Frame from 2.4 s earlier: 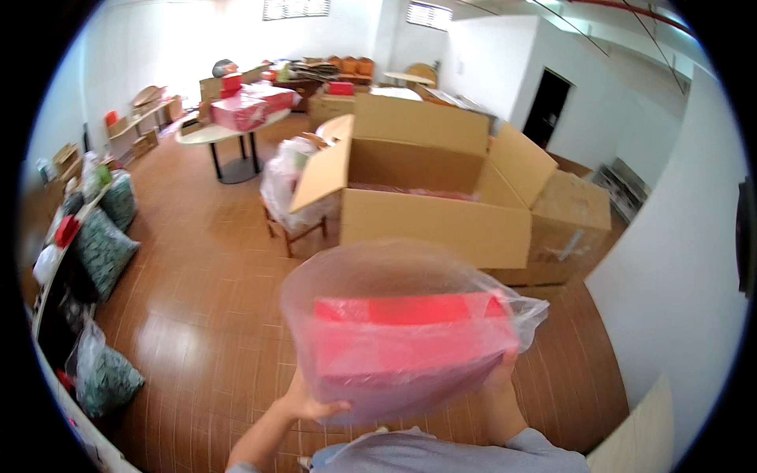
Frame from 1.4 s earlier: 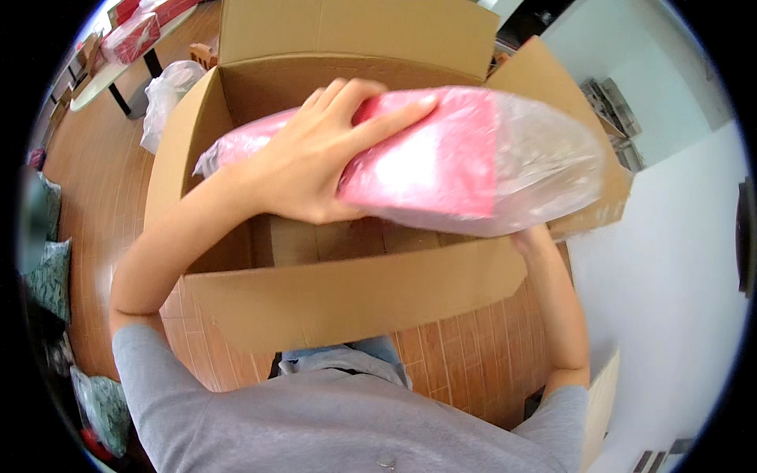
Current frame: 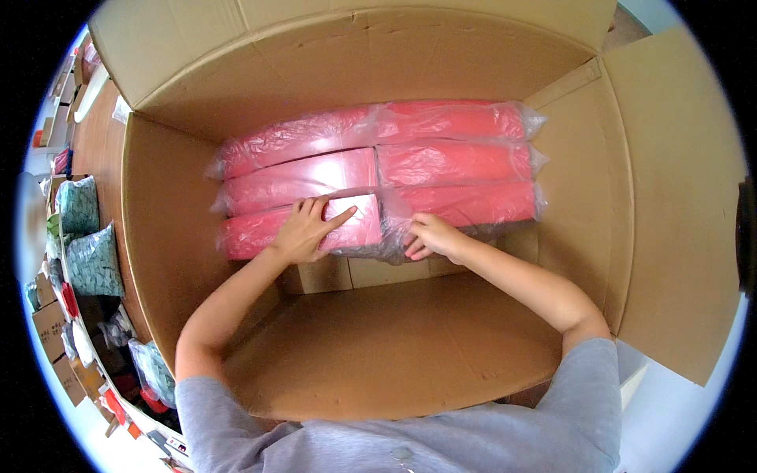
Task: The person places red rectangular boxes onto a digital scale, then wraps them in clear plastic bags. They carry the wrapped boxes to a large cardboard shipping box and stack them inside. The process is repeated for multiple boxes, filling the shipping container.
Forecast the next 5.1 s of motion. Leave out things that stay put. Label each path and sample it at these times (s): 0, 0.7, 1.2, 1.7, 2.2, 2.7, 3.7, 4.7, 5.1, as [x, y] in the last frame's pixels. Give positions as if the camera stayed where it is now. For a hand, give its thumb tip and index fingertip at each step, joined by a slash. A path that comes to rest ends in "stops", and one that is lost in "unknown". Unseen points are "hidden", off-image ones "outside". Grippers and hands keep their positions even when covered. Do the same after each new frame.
red box in clear plastic bag: hidden outside outside outside outside outside outside hidden [287, 417]
left hand: [326, 243]/[354, 207] [329, 256]/[322, 202] [292, 461]/[285, 456] outside outside outside outside unknown
right hand: [406, 224]/[399, 228] [358, 298]/[357, 289] [239, 447]/[235, 441] outside outside outside outside unknown

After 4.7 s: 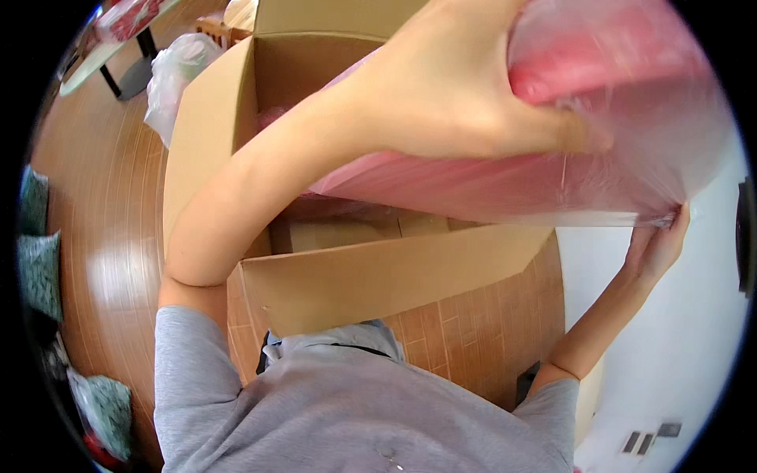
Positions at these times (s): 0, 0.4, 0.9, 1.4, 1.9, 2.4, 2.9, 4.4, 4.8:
red box in clear plastic bag: [520, 136] [412, 161] [331, 209] [316, 221] [370, 221] stops
left hand: [545, 136]/outside [454, 194]/[493, 124] [364, 236]/[394, 196] [338, 239]/[361, 216] [341, 194]/[330, 154] outside outside outside outside
right hand: [683, 196]/[670, 174] [509, 148]/[497, 145] [373, 223]/[367, 228] [352, 237]/[345, 239] [405, 182]/[409, 180] outside unknown

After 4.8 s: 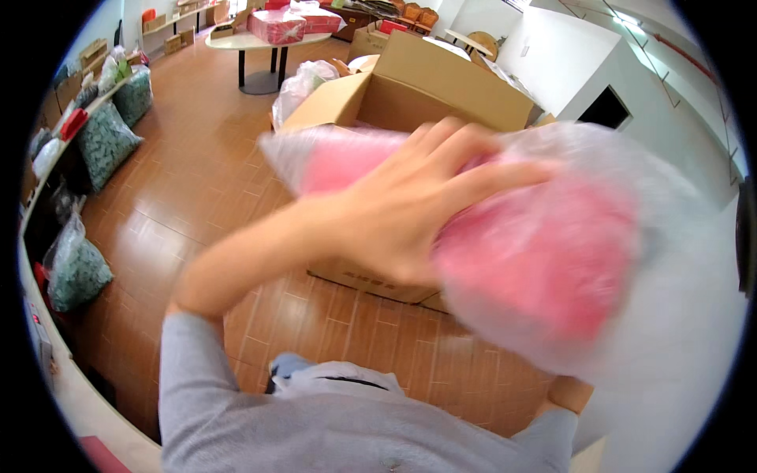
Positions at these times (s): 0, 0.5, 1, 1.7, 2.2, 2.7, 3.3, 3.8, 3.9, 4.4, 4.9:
red box in clear plastic bag: [485, 231] [510, 87] [488, 81] [438, 159] [419, 171] [473, 153] [467, 150] [460, 155] [457, 159] [417, 209] [404, 221]
left hand: [475, 260]/[549, 174] [519, 118]/[543, 66] [503, 89]/[507, 48] [456, 172]/[470, 146] [439, 175]/[454, 154] [485, 166]/[488, 140] [485, 156]/[483, 127] [480, 158]/[479, 133] [481, 164]/[481, 138] [432, 222]/[450, 204] [402, 209]/[405, 199]
right hand: [553, 308]/[598, 238] [606, 175]/[628, 154] [579, 132]/[599, 121] [484, 198]/[476, 181] [465, 173]/[451, 181] [527, 193]/[523, 183] [524, 185]/[515, 176] [516, 194]/[513, 186] [518, 199]/[515, 192] [457, 228]/[445, 218] [443, 217]/[428, 222]

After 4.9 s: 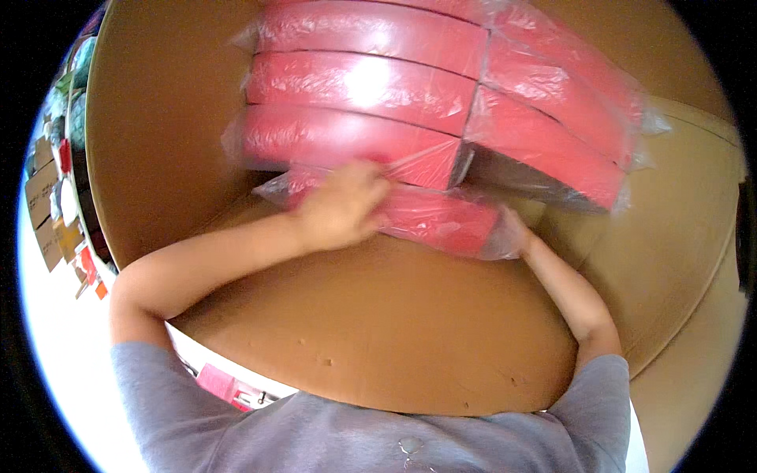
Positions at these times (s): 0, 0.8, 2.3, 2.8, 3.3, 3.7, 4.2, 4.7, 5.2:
red box in clear plastic bag: [396, 213] [392, 216] [316, 214] hidden hidden hidden hidden hidden hidden
red box in clear plastic bag: hidden hidden hidden [213, 398] [213, 398] [213, 398] [207, 401] [207, 369] [237, 368]
left hand: [378, 217]/[390, 181] [291, 194]/[290, 190] [374, 231]/[375, 186] [275, 370]/[271, 359] [288, 425]/[284, 422] [284, 413]/[288, 414] [216, 400]/[226, 416] [219, 391]/[215, 399] [261, 400]/[258, 386]
right hand: [493, 193]/[455, 203] [495, 202]/[462, 208] [463, 199]/[461, 184] [226, 338]/[190, 339] [256, 395]/[250, 398] [213, 386]/[206, 383] [182, 372]/[184, 364] [185, 369]/[190, 364] [217, 373]/[224, 367]

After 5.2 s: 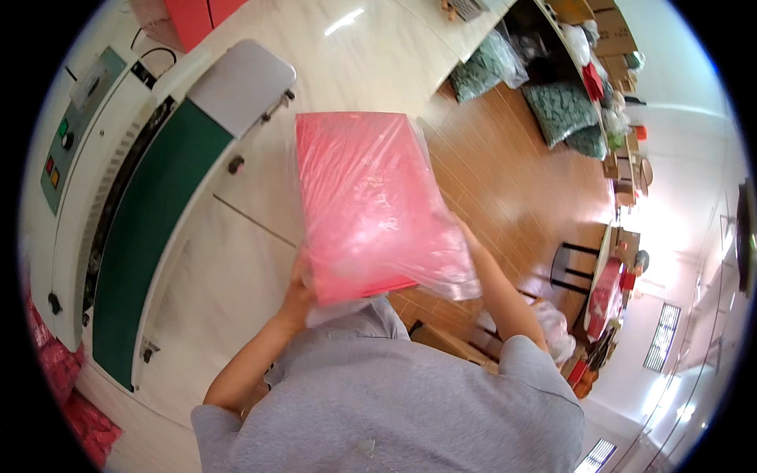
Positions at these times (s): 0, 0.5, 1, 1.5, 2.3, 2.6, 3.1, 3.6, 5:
red box in clear plastic bag: [373, 207] [393, 323] [498, 430] outside outside [478, 472] [473, 469] [476, 466] [479, 466]
left hand: [320, 279]/[325, 249] [354, 292]/[353, 294] [511, 398]/[501, 383] outside [484, 471]/outside [478, 469]/outside [468, 466]/outside [467, 467]/outside [479, 456]/[490, 456]
right hand: [438, 215]/[419, 220] [434, 370]/[433, 337] [476, 472]/[484, 459] outside outside outside outside outside outside

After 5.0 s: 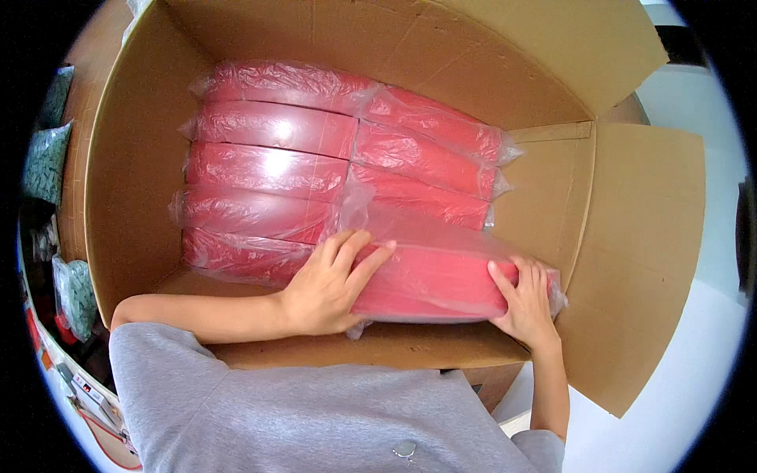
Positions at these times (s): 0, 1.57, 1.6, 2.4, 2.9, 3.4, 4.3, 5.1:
red box in clear plastic bag: [438, 272] [407, 234] [407, 236] stops
left hand: [363, 315]/[391, 245] [351, 240]/[378, 207] [352, 239]/[378, 207] [409, 187]/[411, 151] [360, 152]/[350, 122] [379, 124]/[377, 91] [195, 358]/[185, 333] [291, 388]/[280, 379]
right hand: [493, 311]/[491, 264] [434, 242]/[424, 218] [434, 241]/[423, 218] [432, 160]/[453, 142] [390, 162]/[404, 136] [418, 129]/[434, 109] [396, 241]/[398, 241] [197, 227]/[178, 211]

